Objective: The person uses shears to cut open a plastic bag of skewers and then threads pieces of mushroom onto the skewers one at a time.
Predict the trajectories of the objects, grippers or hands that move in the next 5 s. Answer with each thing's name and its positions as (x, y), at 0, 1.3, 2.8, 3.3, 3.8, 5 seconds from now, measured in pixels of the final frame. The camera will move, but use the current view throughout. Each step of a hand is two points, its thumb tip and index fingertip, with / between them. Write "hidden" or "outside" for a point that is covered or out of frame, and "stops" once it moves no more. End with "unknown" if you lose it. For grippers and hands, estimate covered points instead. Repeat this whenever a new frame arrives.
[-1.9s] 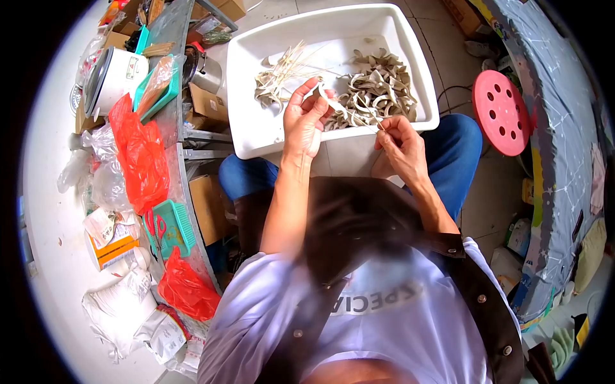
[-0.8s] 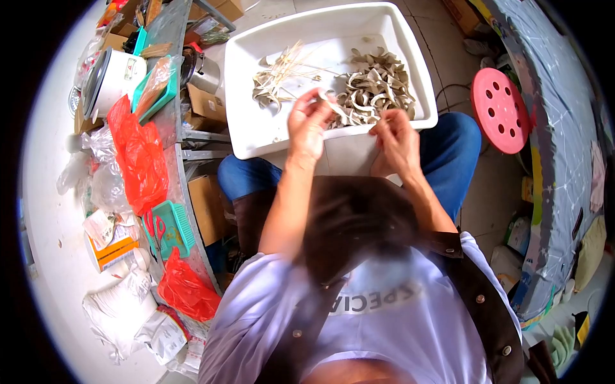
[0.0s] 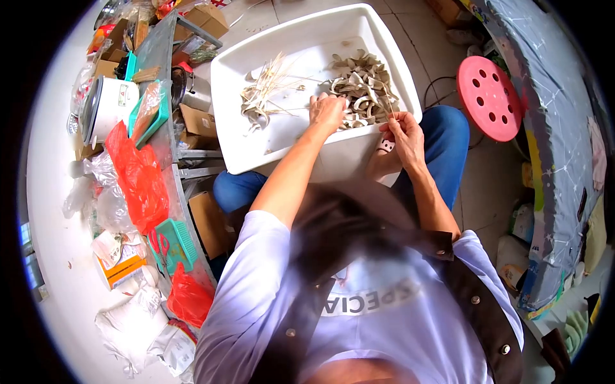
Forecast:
clear plastic bag of skewers: (147, 110) (147, 110) (147, 110) (147, 110) (147, 110) (112, 92)
single bamboo skewer: (389, 104) (333, 123) (332, 131) (273, 111) hidden hidden
curved pale mushroom strip: hidden (305, 111) (315, 113) (248, 109) hidden hidden
left hand: (344, 113)/(342, 109) (298, 114)/(303, 110) (310, 116)/(312, 119) (250, 112)/(252, 115) (187, 106)/(183, 105) (106, 122)/(115, 111)
right hand: (391, 118)/(390, 119) (356, 136)/(350, 129) (342, 136)/(339, 136) (384, 113)/(384, 104) (383, 110)/(384, 106) (376, 108)/(376, 102)

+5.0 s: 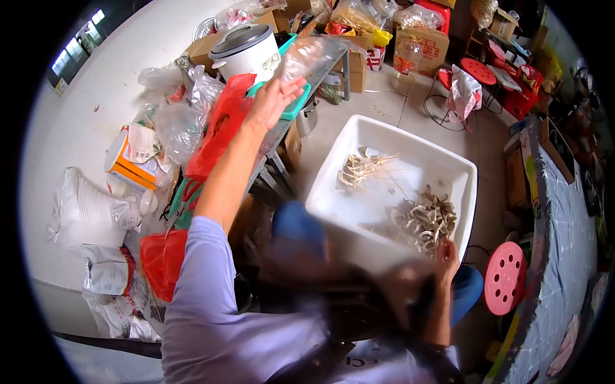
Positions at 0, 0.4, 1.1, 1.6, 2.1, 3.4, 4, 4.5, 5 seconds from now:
red-handled shears: (181, 206) (181, 206) (181, 206) (181, 206) (181, 206) (181, 206) (183, 207) (226, 183) (329, 218)
clear plastic bag of skewers: (302, 61) (397, 221) (355, 253) (273, 272) (276, 270) (239, 318) (226, 308) (250, 291) (272, 271)
left hand: (282, 76)/(293, 78) (375, 253)/(363, 252) (348, 268)/(347, 244) (273, 291)/(259, 249) (246, 262)/(251, 256) (210, 288)/(223, 295) (216, 306)/(228, 300) (236, 276)/(235, 276) (248, 248)/(251, 249)
right hand: (439, 246)/(441, 242) (430, 195)/(396, 196) (384, 227)/(379, 214) (291, 259)/(294, 251) (286, 254)/(285, 248) (222, 222)/(223, 211) (196, 199)/(184, 192) (223, 201)/(224, 189) (327, 254)/(332, 225)

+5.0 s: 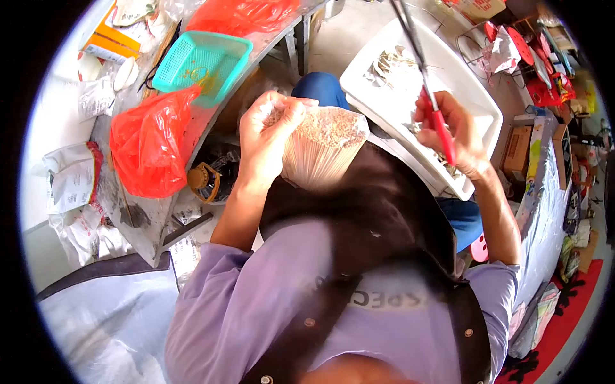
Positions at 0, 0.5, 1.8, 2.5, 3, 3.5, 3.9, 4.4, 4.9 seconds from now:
red-handled shears: (429, 96) (351, 88) (436, 152) (436, 160) (459, 141) (452, 146) (448, 145) (425, 153) (411, 160)
clear plastic bag of skewers: (322, 146) (343, 151) (342, 155) (345, 157) (340, 153) stops
left hand: (302, 105)/(303, 109) (331, 118)/(331, 117) (332, 149)/(325, 130) (331, 147)/(325, 132) (316, 135)/(314, 126) (313, 129)/(311, 123) (316, 129)/(312, 126) (318, 132)/(313, 125) (312, 130)/(304, 128)
right hand: (415, 137)/(420, 107) (386, 122)/(396, 105) (451, 198)/(465, 146) (455, 192)/(471, 174) (458, 189)/(452, 162) (462, 179)/(481, 153) (461, 180)/(486, 149) (433, 189)/(455, 157) (414, 207)/(426, 175)

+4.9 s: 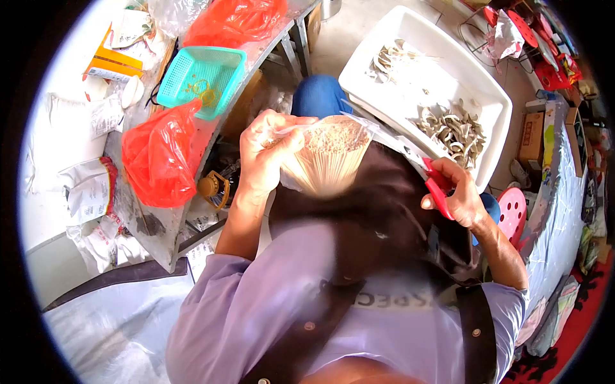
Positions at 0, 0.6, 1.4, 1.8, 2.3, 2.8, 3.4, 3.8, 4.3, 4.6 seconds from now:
red-handled shears: (413, 156) (444, 142) (442, 139) (435, 138) (413, 140) (405, 140) (409, 139) (396, 140) stops
clear plastic bag of skewers: (329, 153) (331, 155) (332, 154) (329, 154) (328, 154) (332, 158) (340, 158) (340, 161) (342, 162) (346, 161)
left hand: (300, 133)/(293, 132) (303, 128)/(303, 131) (307, 128)/(308, 129) (304, 129)/(307, 128) (301, 124)/(304, 128) (330, 153)/(322, 118) (336, 152)/(327, 122) (336, 154)/(327, 123) (338, 154)/(331, 130) (342, 153)/(334, 131)
right hand: (418, 205)/(430, 170) (476, 171)/(484, 147) (485, 167)/(488, 139) (473, 165)/(474, 140) (426, 179)/(445, 148) (428, 161)/(443, 138) (427, 168)/(447, 144) (425, 166)/(435, 141) (413, 169)/(432, 140) (417, 166)/(432, 143)

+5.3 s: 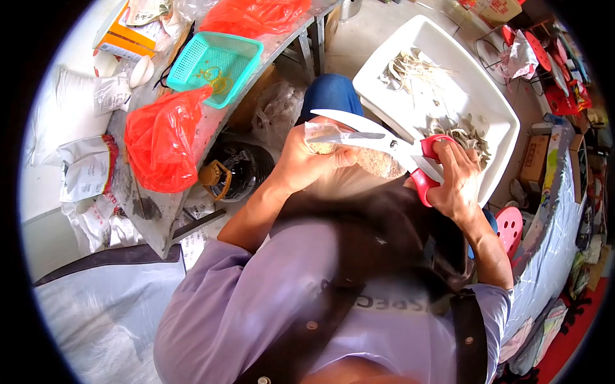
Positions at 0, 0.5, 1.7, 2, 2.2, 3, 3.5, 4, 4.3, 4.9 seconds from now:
red-handled shears: (398, 147) (431, 95) (421, 122) (399, 128) (391, 130) (358, 133) (405, 125) (233, 66) (214, 73) (221, 71)
clear plastic bag of skewers: (359, 167) (367, 160) (342, 153) (342, 155) (342, 155) (340, 160) (356, 169) (355, 176) (346, 167) (384, 155)
left hand: (357, 160)/(354, 136) (362, 160)/(357, 143) (328, 159)/(324, 127) (332, 161)/(328, 130) (335, 161)/(330, 130) (339, 158)/(334, 133) (344, 179)/(345, 152) (333, 189)/(333, 164) (334, 184)/(333, 158) (383, 155)/(385, 135)
right hand: (420, 174)/(433, 150) (434, 128)/(457, 111) (451, 150)/(458, 119) (433, 156)/(438, 124) (435, 159)/(431, 126) (407, 156)/(400, 126) (369, 140)/(377, 113) (248, 67)/(255, 48) (219, 76)/(223, 66) (388, 198)/(384, 117)

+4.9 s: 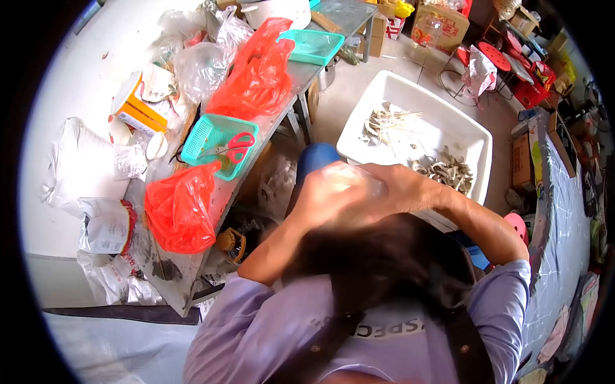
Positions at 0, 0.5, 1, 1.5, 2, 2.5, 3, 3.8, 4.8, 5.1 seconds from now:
clear plastic bag of skewers: (363, 194) (376, 144) (341, 42) (318, 47) stops
left hand: (360, 192)/(359, 177) (409, 103)/(398, 90) (345, 55)/(337, 41) (331, 76)/(330, 75) (332, 74)/(332, 72) (338, 75)/(339, 73) (341, 74)/(341, 72) (343, 75)/(344, 73) (342, 42)/(359, 42) (351, 41)/(353, 40)
right hand: (369, 221)/(356, 164) (400, 132)/(398, 120) (355, 30)/(356, 27) (314, 42)/(315, 47) (334, 38)/(333, 36) (332, 38)/(338, 38) (332, 35)/(337, 35) (333, 39)/(337, 38) (361, 47)/(370, 52) (362, 52)/(371, 56)

